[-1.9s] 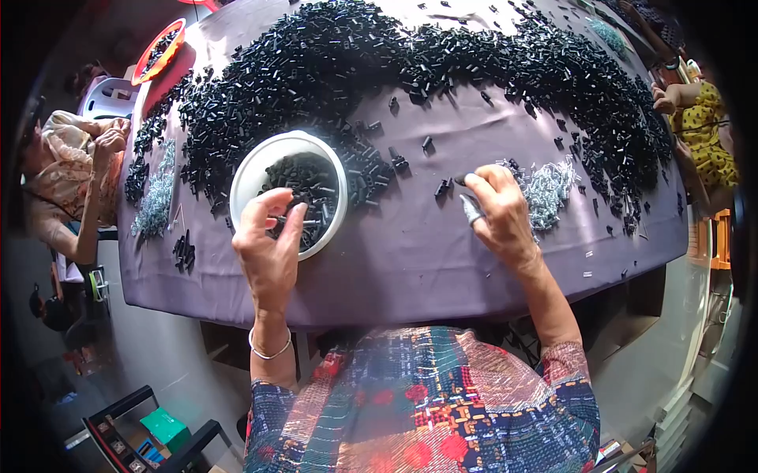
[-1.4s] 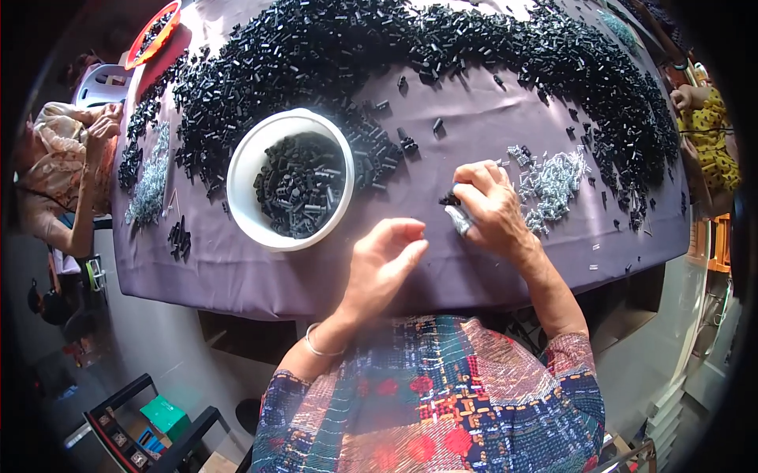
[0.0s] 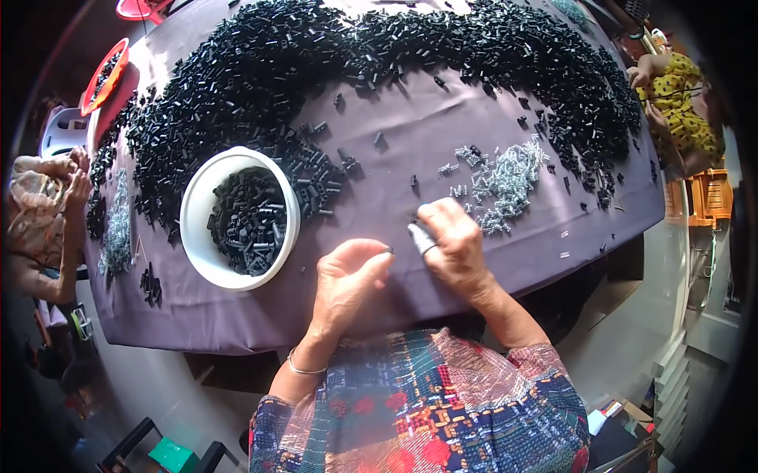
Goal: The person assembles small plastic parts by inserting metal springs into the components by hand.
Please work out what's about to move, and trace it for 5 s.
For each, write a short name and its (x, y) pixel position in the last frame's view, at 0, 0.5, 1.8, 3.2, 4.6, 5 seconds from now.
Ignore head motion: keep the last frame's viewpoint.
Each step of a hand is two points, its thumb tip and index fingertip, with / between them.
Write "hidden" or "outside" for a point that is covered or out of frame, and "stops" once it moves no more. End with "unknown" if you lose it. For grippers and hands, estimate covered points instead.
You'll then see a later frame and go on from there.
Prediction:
black plastic sleeve: (390, 250) (389, 252) (397, 265) (397, 262) (407, 268) (407, 268)
black plastic plunger pin: (413, 223) (417, 230) (417, 230) (419, 244) (414, 265) (413, 265)
left hand: (387, 258)/(386, 250) (386, 261)/(385, 251) (397, 272)/(397, 256) (391, 266)/(398, 260) (404, 274)/(409, 263) (406, 275)/(408, 263)
right hand: (421, 230)/(422, 217) (462, 175)/(461, 164) (434, 271)/(412, 249) (431, 254)/(426, 231) (434, 267)/(428, 253) (435, 270)/(428, 256)

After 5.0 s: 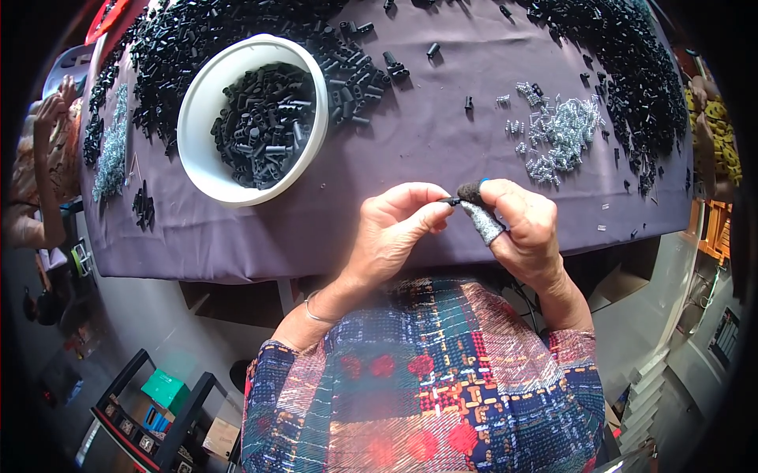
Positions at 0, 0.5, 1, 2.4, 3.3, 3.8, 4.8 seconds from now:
black plastic sleeve: (450, 202) (448, 200) (448, 201) (445, 177) (441, 196) (435, 197) hidden
black plastic plunger pin: (457, 200) (454, 198) (453, 199) (451, 170) (444, 190) hidden hidden
left hand: (444, 210)/(447, 197) (443, 206)/(446, 196) (444, 208)/(447, 198) (430, 184)/(436, 174) (425, 188)/(436, 193) (420, 189)/(432, 197) (421, 221)/(425, 200)
right hand: (478, 210)/(475, 193) (479, 211)/(472, 191) (476, 209)/(471, 193) (446, 206)/(459, 161) (436, 213)/(449, 182) (426, 216)/(449, 196) (444, 66)/(434, 47)

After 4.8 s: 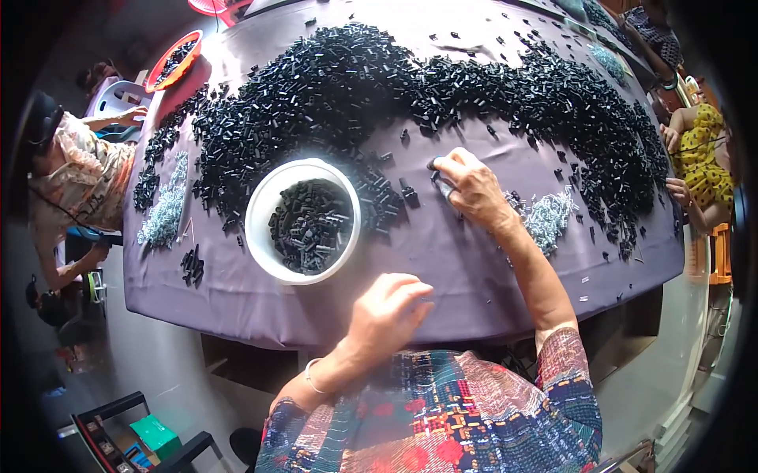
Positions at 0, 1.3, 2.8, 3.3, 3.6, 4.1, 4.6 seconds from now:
black plastic sleeve: (432, 167) (431, 284) (433, 283) (435, 286) (436, 291) (434, 287) (431, 287)
black plastic plunger pin: (461, 216) (461, 216) (461, 216) (461, 216) (461, 216) (461, 216) (457, 234)
left hand: (424, 305)/(426, 288) (427, 294)/(426, 277) (426, 288)/(427, 280) (430, 292)/(430, 285) (431, 300)/(431, 292) (428, 293)/(429, 286) (425, 294)/(426, 287)
right hand: (444, 182)/(436, 167) (440, 287)/(438, 275) (444, 290)/(449, 275) (449, 301)/(451, 279) (444, 305)/(442, 287) (470, 227)/(481, 217) (461, 245)/(469, 231)

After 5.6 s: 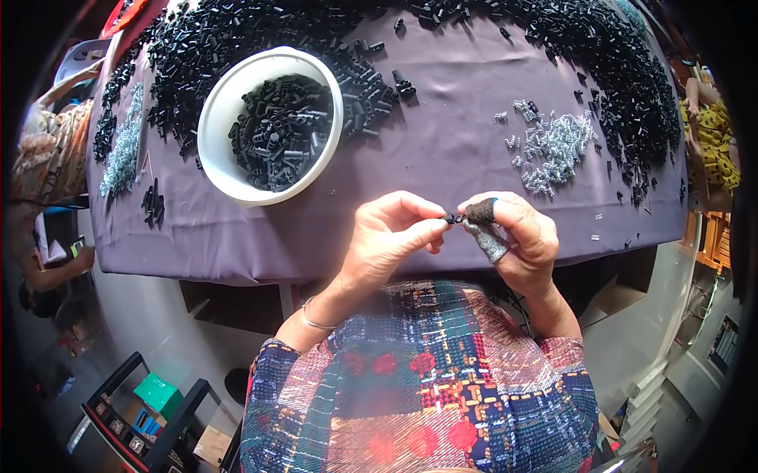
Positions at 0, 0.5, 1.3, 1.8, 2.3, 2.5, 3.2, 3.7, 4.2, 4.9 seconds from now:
black plastic sleeve: (445, 221) (450, 228) (447, 222) (447, 215) (444, 212) (446, 210) (441, 208) (443, 201) (446, 198) (444, 205)
black plastic plunger pin: (459, 219) (455, 225) (450, 219) (449, 209) (448, 205) (448, 204) (441, 201) (446, 195) (450, 192) (446, 197)
right hand: (472, 229)/(473, 214) (467, 237)/(477, 229) (462, 231)/(463, 219) (458, 226)/(456, 205) (457, 214)/(453, 198) (457, 214)/(455, 199) (451, 219)/(450, 204) (453, 220)/(456, 188) (446, 219)/(456, 173) (443, 222)/(451, 194)

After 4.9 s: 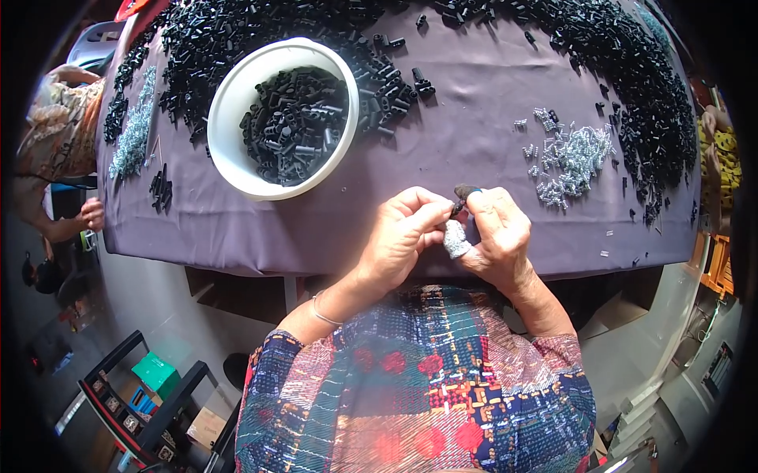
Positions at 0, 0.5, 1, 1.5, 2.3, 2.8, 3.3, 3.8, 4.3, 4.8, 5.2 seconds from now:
handful of black plastic parts: hidden hidden hidden hidden (575, 20) (570, 36) (512, 41) (472, 94) (471, 125) (469, 121) (462, 127)
left hand: (443, 201)/(446, 204) (442, 209)/(448, 214) (441, 210)/(448, 218) (292, 136)/(279, 119) outside unknown
right hand: (454, 227)/(465, 199) (447, 226)/(463, 204) (438, 227)/(464, 218) (491, 186)/(497, 164) (555, 68)/(550, 57) (562, 48)/(561, 31) (526, 53)/(519, 31) (487, 113)/(473, 86) (462, 172)/(456, 158) (475, 160)/(471, 140) (491, 170)/(490, 154)

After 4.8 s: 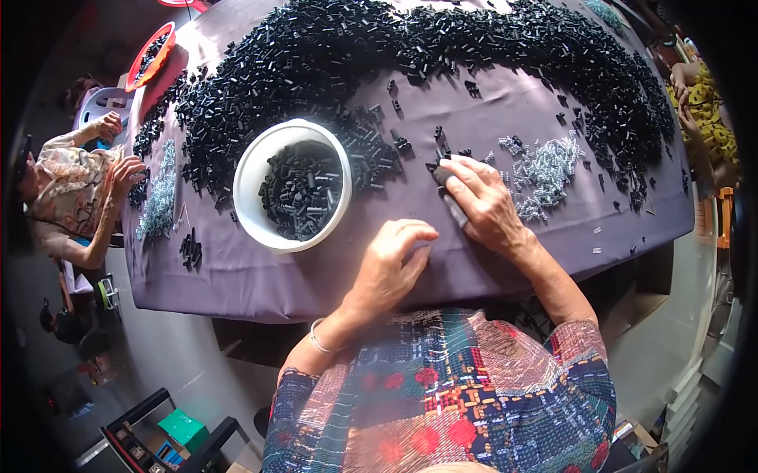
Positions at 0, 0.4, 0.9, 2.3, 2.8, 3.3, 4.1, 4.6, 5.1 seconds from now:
small metal spring: hidden hidden hidden hidden hidden hidden hidden (463, 190) (458, 257)
left hand: (423, 252)/(432, 234) (417, 243)/(422, 227) (423, 245)/(427, 230) (430, 257)/(437, 250) (430, 260)/(435, 256) (428, 260)/(434, 256) (427, 253)/(432, 249) (429, 255)/(434, 248) (444, 267)/(444, 256)
right hand: (456, 198)/(449, 182) (471, 203)/(466, 189) (434, 147)/(444, 136) (448, 267)/(449, 249) (516, 193)/(521, 182) (496, 192)/(498, 182) (474, 201)/(469, 192) (467, 194)/(468, 184) (465, 262)/(468, 243)

